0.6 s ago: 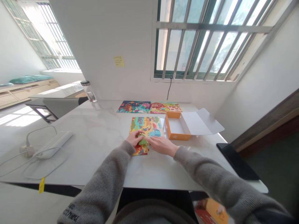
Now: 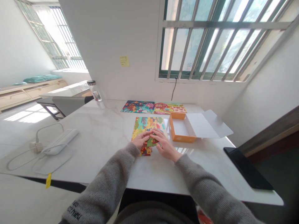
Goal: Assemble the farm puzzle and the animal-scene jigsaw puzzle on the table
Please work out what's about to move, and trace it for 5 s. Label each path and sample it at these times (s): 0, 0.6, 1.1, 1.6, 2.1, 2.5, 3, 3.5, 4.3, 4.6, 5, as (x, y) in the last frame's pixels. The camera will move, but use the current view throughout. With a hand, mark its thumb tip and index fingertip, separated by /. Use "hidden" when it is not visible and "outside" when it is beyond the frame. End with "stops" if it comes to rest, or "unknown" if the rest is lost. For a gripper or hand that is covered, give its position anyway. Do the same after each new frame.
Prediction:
stack of puzzle pieces: (148, 137) (148, 137) (148, 137) (148, 136) (149, 137) (150, 137) (151, 137) (149, 137) (150, 136) (151, 136) (142, 134)
blue and green puzzle section: hidden (160, 140) (162, 139) (162, 137) (165, 136) (157, 137) (159, 135) (156, 136) (159, 135) (154, 136) hidden
left hand: (152, 136)/(153, 132) (150, 138)/(150, 134) (150, 139)/(151, 134) (150, 136)/(150, 131) (153, 137)/(152, 131) (154, 136)/(155, 132) (155, 140)/(154, 132) (151, 138)/(152, 131) (151, 138)/(153, 131) (151, 139)/(153, 131) (143, 137)/(144, 130)
right hand: (157, 143)/(148, 136) (169, 138)/(162, 135) (164, 141)/(160, 136) (168, 138)/(163, 136) (168, 133)/(169, 126) (156, 142)/(154, 130) (164, 136)/(164, 136) (160, 140)/(161, 142) (163, 136)/(166, 142) (158, 139)/(161, 144) (161, 140)/(158, 135)

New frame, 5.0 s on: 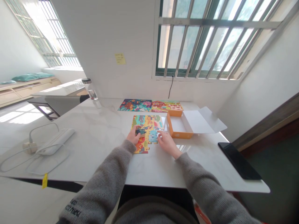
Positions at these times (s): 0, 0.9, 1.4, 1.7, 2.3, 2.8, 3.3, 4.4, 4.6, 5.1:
stack of puzzle pieces: (140, 131) (144, 133) (146, 134) (132, 134) (140, 137) (141, 137) (142, 138) (162, 138) stops
orange and brown puzzle section: (143, 149) (143, 149) (143, 149) (143, 149) (145, 148) (147, 172) (143, 169) hidden hidden hidden
left hand: (141, 135)/(141, 128) (144, 134)/(145, 128) (146, 136)/(147, 128) (132, 135)/(133, 129) (140, 138)/(139, 132) (140, 138)/(140, 132) (142, 140)/(144, 133) (146, 158)/(149, 146) (144, 158)/(147, 151) (149, 136)/(152, 130)
right hand: (158, 137)/(155, 132) (156, 135)/(155, 126) (155, 135)/(154, 128) (152, 144)/(147, 141) (152, 138)/(152, 134) (145, 158)/(150, 153) (143, 175)/(140, 165) (164, 139)/(162, 135) stops

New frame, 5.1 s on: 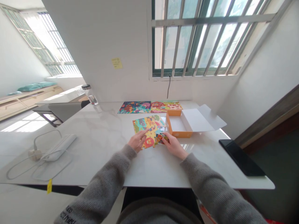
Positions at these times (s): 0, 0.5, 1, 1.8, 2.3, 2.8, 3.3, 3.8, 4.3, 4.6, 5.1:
red and yellow puzzle piece: hidden hidden hidden hidden hidden hidden hidden hidden (148, 142) (150, 142) (152, 148)
left hand: (148, 137)/(151, 131) (155, 141)/(157, 132) (155, 141)/(155, 133) (141, 144)/(144, 143) (155, 140)/(158, 131) (151, 138)/(152, 130) (152, 139)/(151, 137) (155, 141)/(153, 136) (149, 145)/(149, 137) (150, 144)/(152, 141) (148, 138)/(151, 138)

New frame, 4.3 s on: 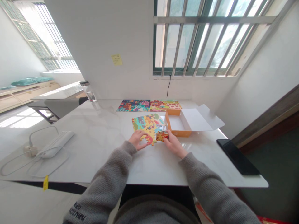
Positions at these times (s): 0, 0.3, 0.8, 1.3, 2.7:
red and yellow puzzle piece: (147, 140) (149, 140) (151, 146) (152, 154) hidden
left hand: (148, 144)/(148, 136) (149, 142)/(151, 139) (147, 136)/(150, 137) (151, 141)/(154, 138) (151, 141)/(153, 132)

